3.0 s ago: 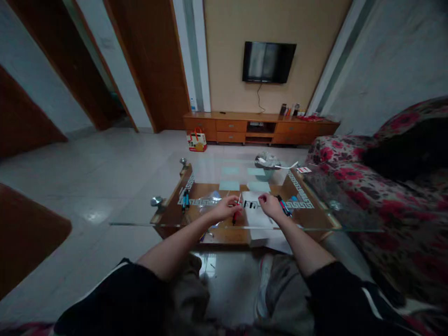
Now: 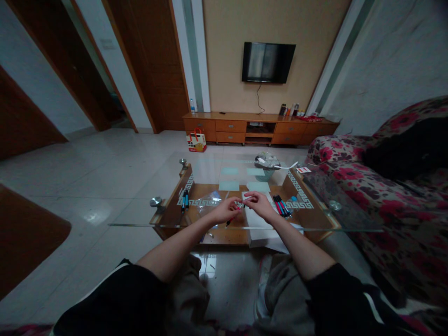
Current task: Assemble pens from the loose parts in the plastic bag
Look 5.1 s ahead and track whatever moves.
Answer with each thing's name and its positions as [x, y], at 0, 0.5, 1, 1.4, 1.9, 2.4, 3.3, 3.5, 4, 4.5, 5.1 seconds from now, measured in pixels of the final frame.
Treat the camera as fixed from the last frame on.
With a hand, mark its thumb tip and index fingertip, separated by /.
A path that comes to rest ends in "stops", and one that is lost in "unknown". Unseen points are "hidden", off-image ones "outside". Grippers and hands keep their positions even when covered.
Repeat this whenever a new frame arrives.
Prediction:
pink pen barrel: [232, 216] [232, 215] [231, 213] [230, 210] [228, 211] [230, 215] [231, 211] [232, 210] stops
black pen grip sleeve: [245, 204] [245, 204] [245, 204] [245, 204] [245, 204] [250, 196] [244, 202] stops
left hand: [243, 213]/[243, 203] [243, 212]/[244, 198] [242, 208]/[242, 197] [238, 204]/[237, 193] [236, 204]/[235, 193] [240, 213]/[243, 202] [241, 211]/[241, 204] [241, 210]/[239, 206] stops
right hand: [244, 202]/[245, 196] [246, 202]/[246, 193] [257, 198]/[254, 191] [249, 207]/[245, 201] [246, 212]/[242, 202] [252, 194]/[249, 189] [246, 199]/[246, 197] [245, 201]/[245, 200] [244, 205]/[243, 202] stops

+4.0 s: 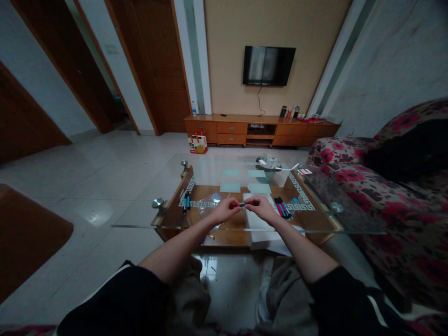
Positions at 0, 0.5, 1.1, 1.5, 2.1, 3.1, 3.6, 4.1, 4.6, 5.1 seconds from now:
right hand: [245, 206]/[245, 204] [245, 206]/[246, 209] [244, 205]/[245, 206] [245, 204]/[247, 210] [247, 206]/[247, 205] [245, 205]/[247, 209] [244, 204]/[247, 211] [255, 191]/[251, 198] [258, 210]/[255, 204] [253, 207]/[251, 203]

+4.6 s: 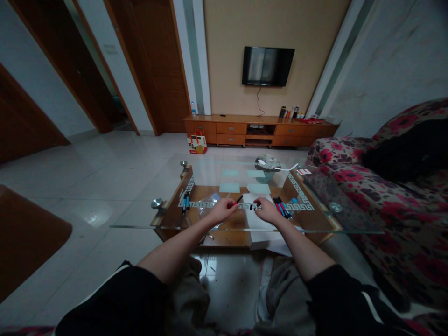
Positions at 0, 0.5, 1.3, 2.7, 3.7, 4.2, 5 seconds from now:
short black pen section: [251, 207] [251, 206] [250, 195] [244, 202] [242, 207] hidden hidden
left hand: [239, 205]/[236, 212] [239, 206]/[236, 212] [239, 208]/[235, 213] [239, 210]/[240, 208] [239, 212]/[246, 206] [240, 210]/[242, 209] [239, 211]/[241, 212]
right hand: [258, 210]/[255, 204] [252, 207]/[250, 204] [255, 194]/[254, 192] [246, 203]/[245, 199] [249, 202]/[249, 195] [259, 203]/[256, 198] [255, 210]/[252, 210]

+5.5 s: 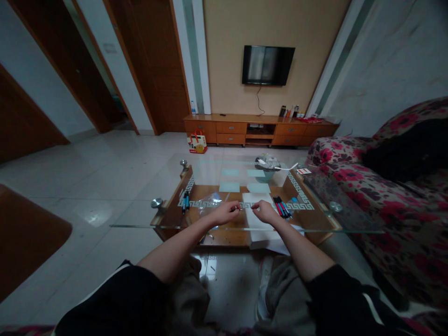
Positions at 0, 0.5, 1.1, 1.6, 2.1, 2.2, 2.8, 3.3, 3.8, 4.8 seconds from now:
small pen tip cone: [253, 208] [251, 206] [244, 208] [242, 211] [242, 211] [242, 211] [242, 211] [242, 212] [239, 208] [244, 203]
right hand: [255, 210]/[252, 209] [251, 209]/[251, 207] [243, 210]/[243, 209] [242, 212]/[242, 211] [242, 210]/[243, 214] [242, 209]/[243, 215] [242, 207]/[245, 219] [241, 211]/[243, 215] [240, 204]/[239, 214] [245, 204]/[245, 206]

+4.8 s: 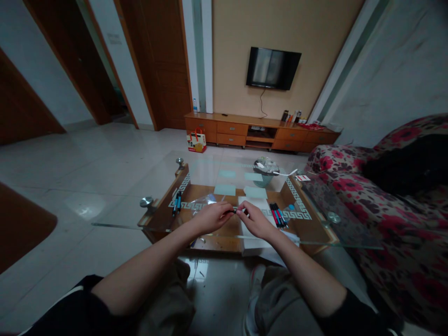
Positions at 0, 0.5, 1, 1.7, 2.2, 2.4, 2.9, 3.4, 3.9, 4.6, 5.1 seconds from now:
pink pen barrel: [231, 211] [226, 213] [224, 213] [236, 212] [236, 212] [236, 210] [284, 203] [281, 210] [279, 212] stops
left hand: [232, 214]/[231, 216] [232, 215]/[231, 217] [234, 217]/[233, 213] [236, 233]/[240, 213] [236, 233]/[232, 220] [237, 234]/[236, 217] [231, 229]/[235, 213] [230, 227]/[233, 216] [230, 226]/[233, 218] [224, 218]/[224, 213] [194, 202]/[181, 201]
right hand: [239, 211]/[239, 213] [239, 210]/[239, 215] [241, 204]/[242, 215] [245, 199]/[242, 201] [244, 201]/[240, 203] [237, 208]/[236, 203] [286, 204]/[288, 197] [286, 209]/[283, 207] [283, 210]/[280, 209] [284, 212]/[282, 210] [283, 208]/[284, 206]

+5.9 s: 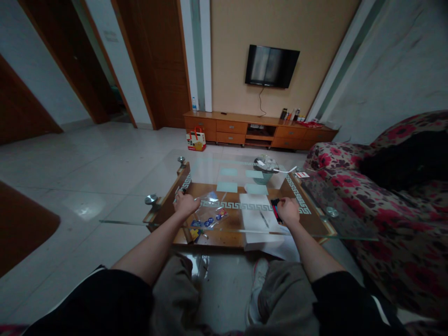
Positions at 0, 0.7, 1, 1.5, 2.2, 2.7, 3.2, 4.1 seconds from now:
blue and black pen: [183, 196] [203, 194] [205, 188] stops
blue and black pen: [179, 199] [179, 199] [179, 199] [178, 198] [221, 196] [231, 206] [232, 208] [232, 209]
left hand: [199, 199]/[190, 200] [197, 200]/[199, 192] [201, 201]/[200, 194] [194, 197]/[187, 195] [215, 201]/[225, 192] [233, 210]/[234, 207] [233, 211]/[232, 210] [233, 213]/[232, 212]
right hand: [282, 202]/[282, 201] [276, 200]/[276, 198] [270, 200]/[269, 198] [269, 202]/[268, 200] [249, 201]/[247, 202] [242, 201]/[242, 213] [240, 205]/[240, 215] [240, 207]/[239, 216]

